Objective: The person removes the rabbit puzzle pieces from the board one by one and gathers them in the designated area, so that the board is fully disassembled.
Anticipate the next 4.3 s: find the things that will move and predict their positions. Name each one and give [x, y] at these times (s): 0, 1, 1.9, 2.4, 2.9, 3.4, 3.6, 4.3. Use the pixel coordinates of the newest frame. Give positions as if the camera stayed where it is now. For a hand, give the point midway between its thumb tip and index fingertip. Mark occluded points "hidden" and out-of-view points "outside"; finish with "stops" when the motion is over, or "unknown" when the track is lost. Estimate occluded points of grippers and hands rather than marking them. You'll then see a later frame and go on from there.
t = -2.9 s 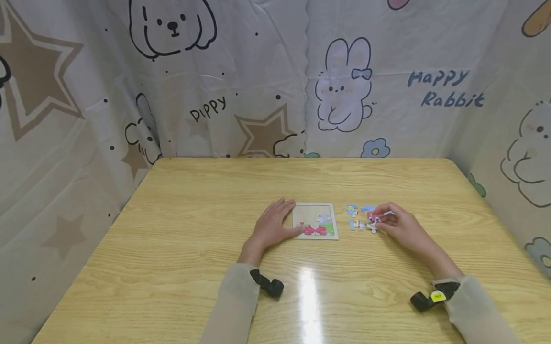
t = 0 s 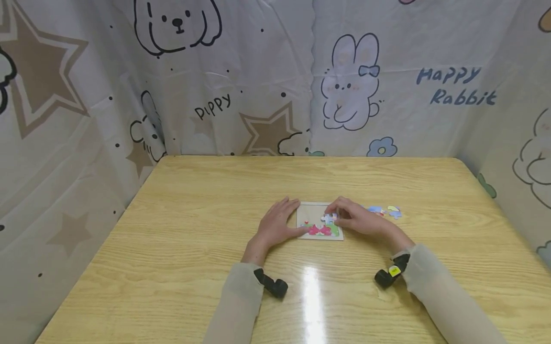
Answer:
pale blue and green puzzle piece: [330, 219] [334, 218] [363, 220] [381, 223] [394, 223] [400, 225] stops
right hand: [327, 215] [333, 211] [361, 214] [377, 216] [390, 217] [396, 218] stops

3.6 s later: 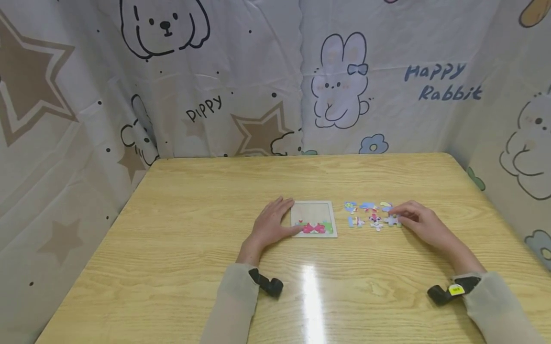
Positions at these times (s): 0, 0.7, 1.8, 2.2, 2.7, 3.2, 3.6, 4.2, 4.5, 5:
right hand: [389, 213] [389, 215] [377, 212] [345, 214] [313, 220] [300, 224] [300, 223] [300, 223] [299, 222] [305, 219]

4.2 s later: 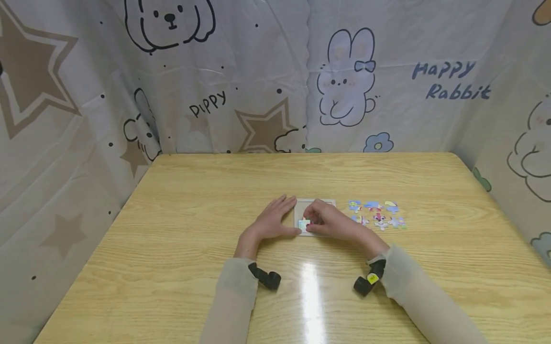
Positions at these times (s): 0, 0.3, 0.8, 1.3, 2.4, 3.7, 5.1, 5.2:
green corner puzzle piece with red tips: [304, 225] [303, 224] [308, 224] [328, 226] [358, 235] [362, 242] stops
right hand: [304, 221] [303, 221] [309, 218] [327, 219] [357, 229] [351, 230] [315, 223] [315, 223]

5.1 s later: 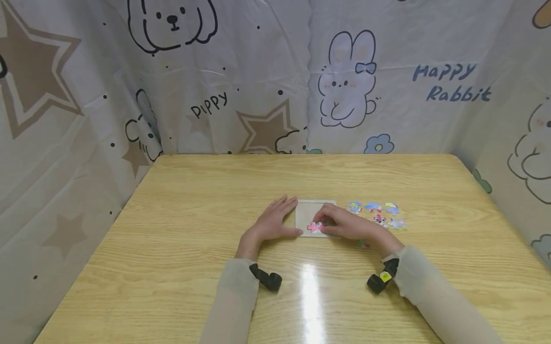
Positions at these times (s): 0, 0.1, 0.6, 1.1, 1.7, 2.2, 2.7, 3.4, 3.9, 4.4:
red rabbit body puzzle piece: [315, 227] [315, 228] [316, 227] [321, 226] [343, 230] [361, 234] [377, 238] [385, 239] [385, 240] hidden
right hand: [316, 224] [316, 224] [316, 223] [322, 222] [343, 226] [361, 229] [377, 233] [382, 233] [382, 234] [360, 229]

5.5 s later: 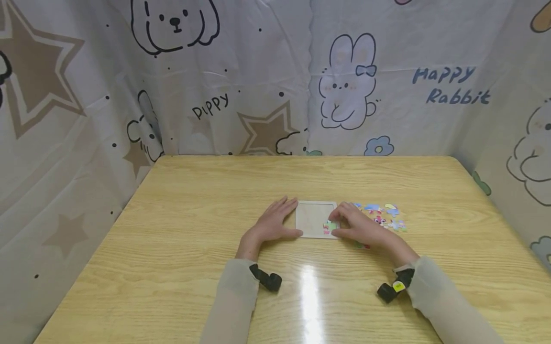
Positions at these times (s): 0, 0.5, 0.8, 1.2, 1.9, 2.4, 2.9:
green corner puzzle piece with pink patch: [330, 227] [330, 226] [330, 226] [332, 227] [359, 230] [382, 233] hidden
right hand: [328, 225] [330, 223] [331, 222] [334, 220] [358, 224] [380, 227] unknown

